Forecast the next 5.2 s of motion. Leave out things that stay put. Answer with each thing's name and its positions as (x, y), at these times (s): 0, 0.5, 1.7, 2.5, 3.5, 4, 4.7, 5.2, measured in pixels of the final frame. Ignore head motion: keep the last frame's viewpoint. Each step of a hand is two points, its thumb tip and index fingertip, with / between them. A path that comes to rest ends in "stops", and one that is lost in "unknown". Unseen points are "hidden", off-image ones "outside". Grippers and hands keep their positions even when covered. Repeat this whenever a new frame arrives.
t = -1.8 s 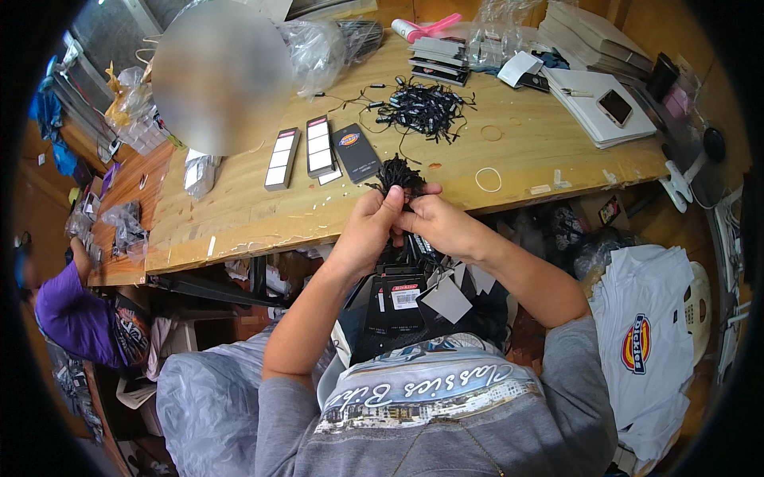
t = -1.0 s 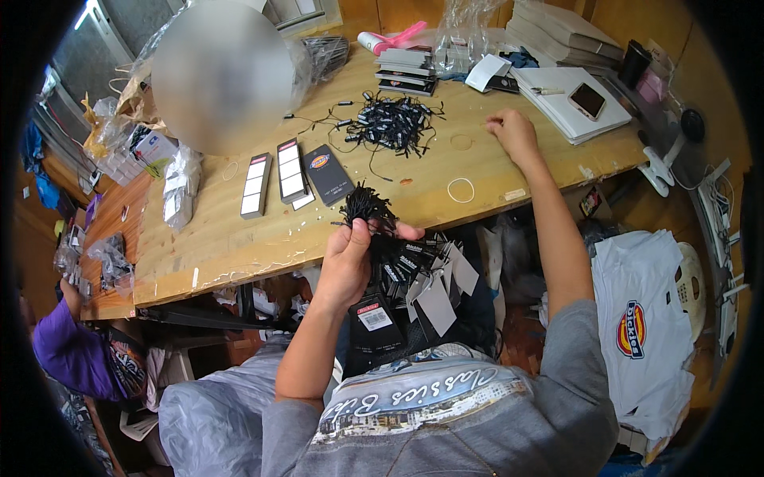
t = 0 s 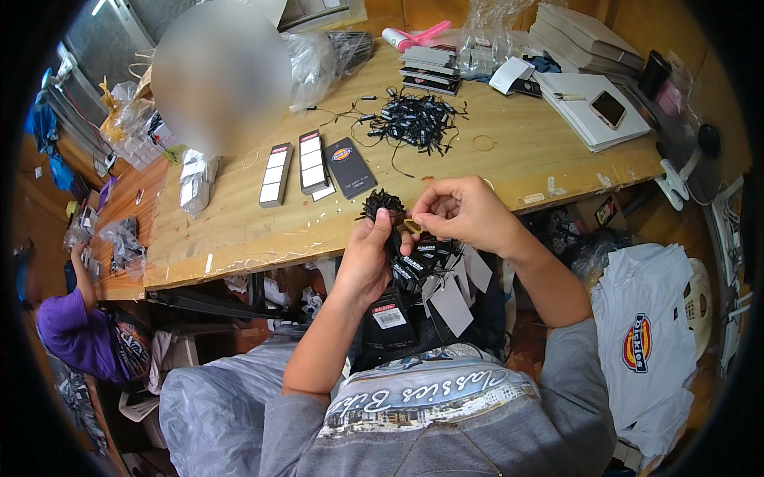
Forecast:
bundle of hang tags with black strings: (412, 265) (411, 264) (415, 266) (413, 268) (405, 270) (405, 271) (394, 271) (391, 298)
tan rubber band: (412, 224) (414, 215) hidden (398, 231) (391, 232) hidden hidden hidden
left hand: (382, 205)/(413, 222) (391, 207)/(404, 226) (383, 228)/(400, 220) (374, 229)/(391, 214) (367, 221)/(389, 200) (397, 231)/(400, 202) (394, 191)/(404, 199) (374, 266)/(382, 256)
right hand: (421, 218)/(421, 215) (435, 217)/(430, 209) (419, 234)/(420, 224) (410, 257)/(401, 233) (397, 247)/(397, 231) (382, 258)/(375, 234) (391, 238)/(389, 247) (380, 265)/(386, 270)

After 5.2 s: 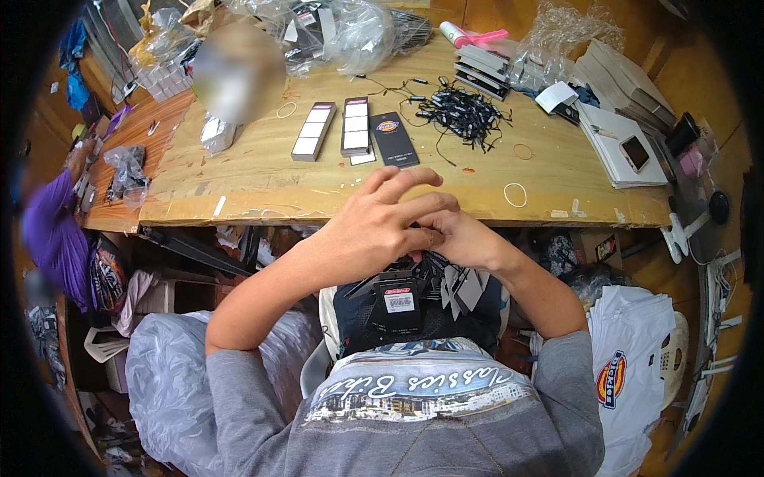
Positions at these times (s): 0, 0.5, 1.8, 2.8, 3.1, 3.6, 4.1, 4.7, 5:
bundle of hang tags with black strings: (418, 277) (429, 274) (432, 257) (435, 257) (436, 259) (437, 252) (429, 269) stops
tan rubber band: hidden hidden (400, 262) (423, 226) (421, 221) hidden hidden (450, 223) (445, 233)
left hand: (415, 240)/(425, 231) (403, 257)/(403, 249) (363, 300)/(344, 295) (373, 214)/(399, 183) (438, 246)/(433, 223) (443, 225)/(439, 225) (436, 228)/(435, 227) (414, 229)/(420, 220) (417, 231)/(425, 220)
right hand: (410, 243)/(413, 249) (420, 257)/(418, 257) (442, 210)/(434, 214) (453, 227)/(443, 206) (441, 210)/(432, 195) (496, 150)/(497, 136) (453, 243)/(454, 239) (485, 251)/(483, 236) (478, 264)/(477, 250)

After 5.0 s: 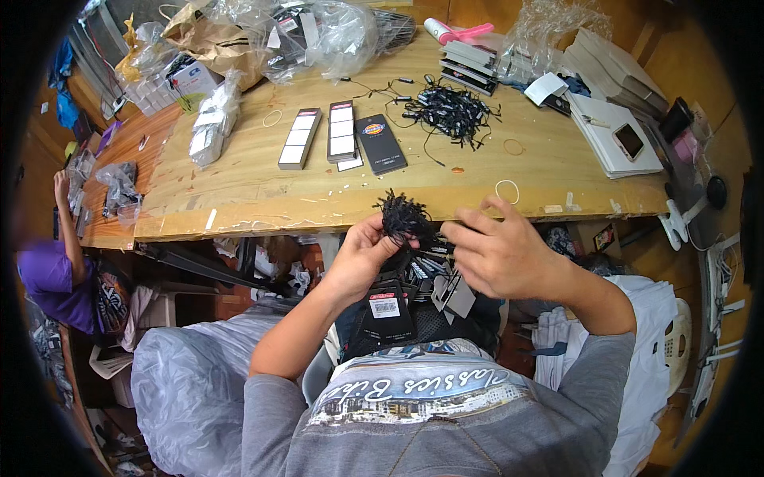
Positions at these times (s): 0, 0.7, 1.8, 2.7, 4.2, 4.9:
bundle of hang tags with black strings: (418, 268) (417, 270) (414, 272) (405, 269) (418, 280) (415, 296)
tan rubber band: (434, 236) (432, 256) hidden hidden hidden hidden
left hand: (406, 236)/(414, 223) (394, 227)/(407, 210) (367, 185)/(374, 189) (345, 167)/(336, 160) (389, 252)/(392, 241) (418, 269)/(413, 257)
right hand: (470, 266)/(468, 251) (470, 290)/(478, 280) (428, 281)/(399, 253) (383, 247)/(384, 229) (420, 256)/(411, 240) (441, 281)/(444, 259)

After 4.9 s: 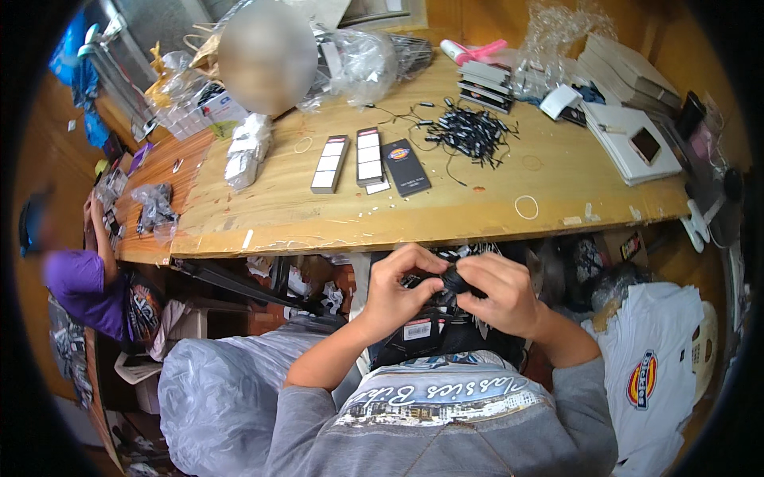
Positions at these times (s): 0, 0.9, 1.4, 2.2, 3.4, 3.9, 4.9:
bundle of hang tags with black strings: (439, 308) (478, 346) (497, 341) (537, 211) (534, 145) (530, 135) (477, 129)
left hand: (442, 283)/(437, 272) (518, 346)/(534, 304) (542, 340)/(555, 278) (470, 284)/(463, 162) outside (529, 40)/(522, 7) (479, 133)/(428, 49)
right hand: (463, 294)/(465, 273) (523, 329)/(531, 303) (553, 313)/(559, 282) (605, 86)/(586, 77) (548, 35)/(551, 28) (497, 2)/outside outside

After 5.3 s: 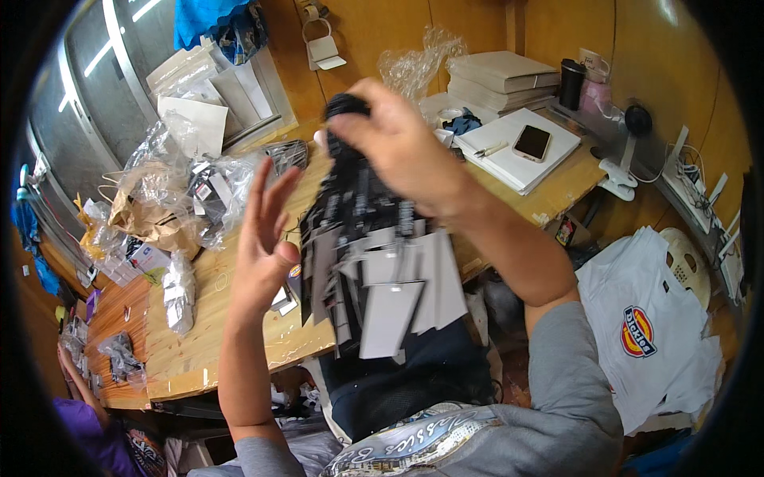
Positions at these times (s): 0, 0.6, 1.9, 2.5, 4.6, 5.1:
bundle of hang tags with black strings: (370, 227) (445, 67) (431, 55) (458, 105) (443, 112) (443, 112)
clear plastic bag of small tags: (412, 78) (412, 78) (353, 116) (346, 121) stops
left hand: (291, 255)/(268, 158) (366, 143)/(330, 121) (354, 118)/(317, 120) (315, 162)/(294, 141) (218, 249)/(210, 246) (228, 252)/(220, 245)
right hand: (329, 116)/(329, 116) (554, 20)/(544, 30) (451, 22)/(453, 20) (490, 86)/(494, 87) unknown

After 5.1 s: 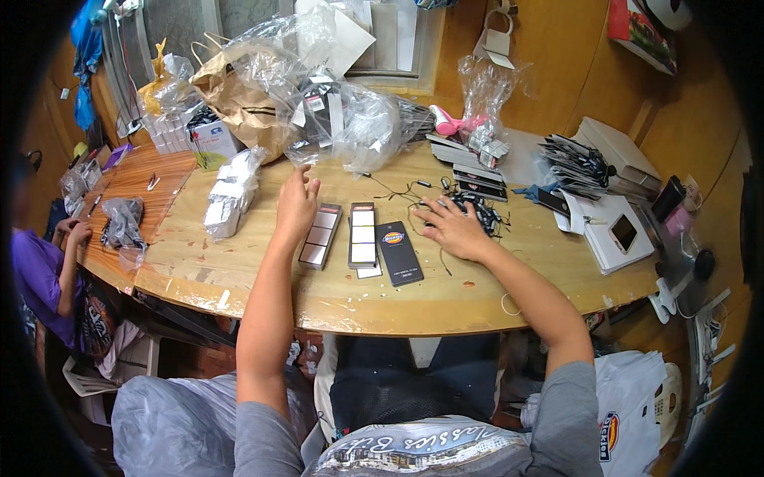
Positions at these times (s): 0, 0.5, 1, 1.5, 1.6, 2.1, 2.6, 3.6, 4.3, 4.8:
stack of white-labelled tags: (320, 235) (326, 237) (338, 236) (337, 239) (335, 239) (338, 238) stops
left hand: (316, 180)/(307, 168) (333, 226)/(311, 194) (341, 215)/(328, 190) (341, 231)/(345, 207) (339, 232)/(343, 208) (340, 231)/(345, 209) (341, 229)/(345, 208) (342, 226)/(325, 197) (320, 194)/(305, 172) (309, 178)/(295, 153)
right hand: (425, 231)/(419, 211) (404, 228)/(402, 210) (396, 231)/(395, 208) (387, 265)/(382, 240) (385, 266)/(379, 241) (385, 266)/(379, 241) (387, 265)/(379, 240) (395, 241)/(388, 224) (433, 188)/(423, 183) (482, 130)/(491, 131)

